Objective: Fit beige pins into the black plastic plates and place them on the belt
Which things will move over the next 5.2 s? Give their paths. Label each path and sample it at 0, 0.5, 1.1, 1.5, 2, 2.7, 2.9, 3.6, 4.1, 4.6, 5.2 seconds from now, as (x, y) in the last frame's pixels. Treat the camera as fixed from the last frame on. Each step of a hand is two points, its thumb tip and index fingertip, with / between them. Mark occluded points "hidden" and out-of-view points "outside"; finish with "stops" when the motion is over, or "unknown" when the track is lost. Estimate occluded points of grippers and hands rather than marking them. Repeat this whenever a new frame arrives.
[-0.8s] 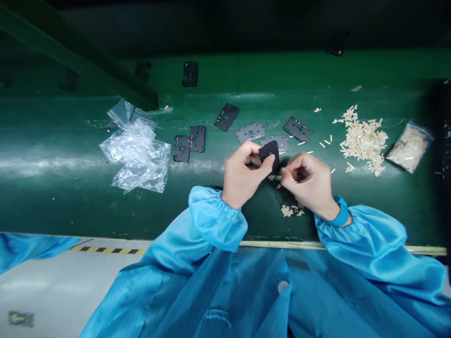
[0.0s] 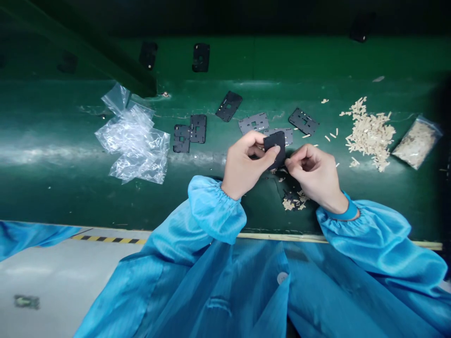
black plastic plate: (275, 149) (284, 148) (291, 147) (299, 148) (300, 149) (296, 151) (296, 152) (275, 146) outside stops
black plastic plate: (201, 57) (201, 57) (201, 57) (201, 57) (201, 57) (201, 57) (201, 57) (201, 57) (264, 47) (275, 88) (284, 155)
left hand: (281, 148)/(270, 150) (286, 147)/(268, 149) (283, 147)/(268, 149) (283, 148)/(270, 150) (286, 146)/(271, 155) (284, 150)/(269, 157) (283, 148)/(269, 155) (280, 142)/(269, 150) (269, 69)/(262, 59) (268, 95)/(263, 91) (294, 163)/(285, 151)
right hand: (283, 163)/(294, 167) (286, 161)/(296, 167) (288, 163)/(296, 169) (295, 163)/(295, 167) (301, 163)/(296, 165) (296, 162)/(295, 168) (301, 143)/(291, 162) (281, 161)/(287, 160) (318, 119)/(313, 116) (299, 189)/(296, 188) (298, 164)/(300, 167)

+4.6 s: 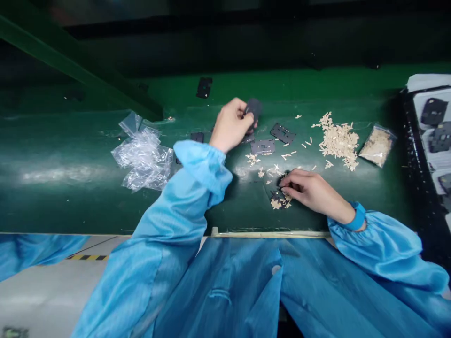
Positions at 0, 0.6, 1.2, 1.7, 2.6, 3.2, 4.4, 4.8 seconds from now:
black plastic plate: (252, 112) (254, 158) (250, 151) (251, 152) (251, 153) (245, 151) stops
left hand: (251, 115)/(247, 112) (274, 167)/(267, 158) (274, 162)/(260, 158) (272, 164)/(261, 158) (265, 163)/(258, 156) (258, 158)/(252, 153) (266, 163)/(256, 156) (268, 170)/(256, 148)
right hand: (283, 190)/(281, 189) (276, 167)/(281, 170) (268, 165)/(271, 165) (270, 160)/(273, 165) (270, 167)/(273, 169) (274, 164)/(276, 164) (282, 156)/(280, 160) (269, 166)/(271, 175)

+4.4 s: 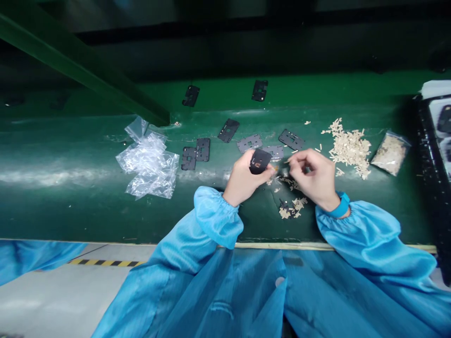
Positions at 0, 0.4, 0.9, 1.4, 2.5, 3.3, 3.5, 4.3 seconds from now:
black plastic plate: (260, 161) (260, 163) (259, 158) (267, 160) (270, 160) (265, 157) (263, 156) (271, 162)
left hand: (275, 170)/(265, 163) (278, 178)/(266, 155) (276, 171)/(264, 152) (271, 163)/(269, 161) (275, 166)/(273, 164) (270, 161)/(268, 159) (269, 160)/(266, 159) (274, 167)/(273, 162)
right hand: (292, 163)/(290, 167) (279, 174)/(281, 183) (282, 177)/(289, 178) (281, 174)/(288, 181) (279, 174)/(287, 180) (288, 161)/(282, 166) (290, 161)/(286, 167) (282, 172)/(286, 177)

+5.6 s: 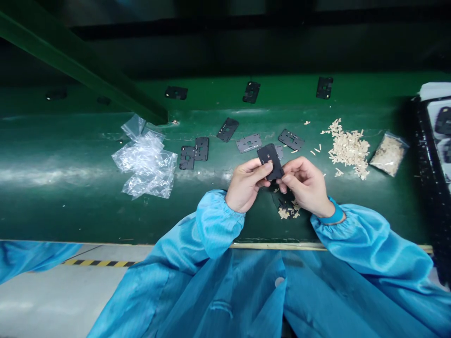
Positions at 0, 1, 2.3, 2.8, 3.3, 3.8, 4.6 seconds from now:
black plastic plate: (271, 161) (273, 162) (329, 80) stops
black plastic plate: (251, 92) (251, 92) hidden (271, 161) (267, 164) (262, 159) (265, 164)
right hand: (282, 177)/(285, 174) (278, 172)/(282, 178) (300, 191)/(300, 192) (286, 196)/(286, 203) (285, 169)/(284, 172) (277, 170)/(281, 173) (278, 170)/(280, 173)

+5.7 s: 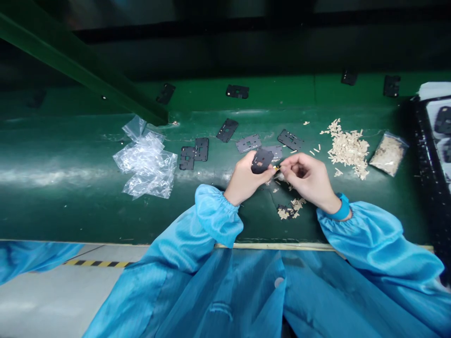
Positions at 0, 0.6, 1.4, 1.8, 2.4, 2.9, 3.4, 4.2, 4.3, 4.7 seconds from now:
left hand: (276, 171)/(268, 163) (275, 170)/(266, 160) (280, 186)/(272, 160) (281, 189)/(273, 162) (271, 163)/(271, 161) stops
right hand: (282, 170)/(283, 171) (293, 161)/(295, 168) (280, 185)/(281, 186) (281, 185)/(285, 189) (283, 174)/(287, 177) (281, 174)/(286, 179) stops

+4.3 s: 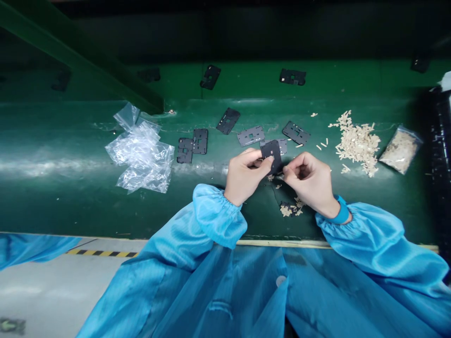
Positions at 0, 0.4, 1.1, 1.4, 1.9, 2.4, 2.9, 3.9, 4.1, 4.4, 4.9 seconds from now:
black plastic plate: (210, 77) (210, 77) (210, 77) (210, 77) (210, 77) (210, 77) (210, 77) (265, 87) (273, 88) (280, 160) (283, 165)
black plastic plate: (272, 156) (272, 156) (274, 159) (277, 159) (280, 159) (270, 155) (269, 155) (302, 62) stops
left hand: (273, 159)/(275, 158) (274, 160)/(275, 160) (276, 160)/(276, 161) (276, 160)/(277, 157) (279, 160)/(278, 165) (274, 155)/(272, 162) (269, 154)/(269, 157) (258, 75)/(257, 77) (265, 93)/(263, 93) (279, 159)/(275, 155) (289, 172)/(283, 161)
right hand: (284, 170)/(290, 173) (282, 170)/(291, 171) (284, 169)/(292, 175) (287, 171)/(293, 178) (293, 169)/(291, 175) (284, 174)/(284, 174) (276, 175)/(282, 173) (311, 132)/(310, 134) (309, 184)/(308, 184) (305, 204)/(298, 200) (294, 176)/(295, 180)

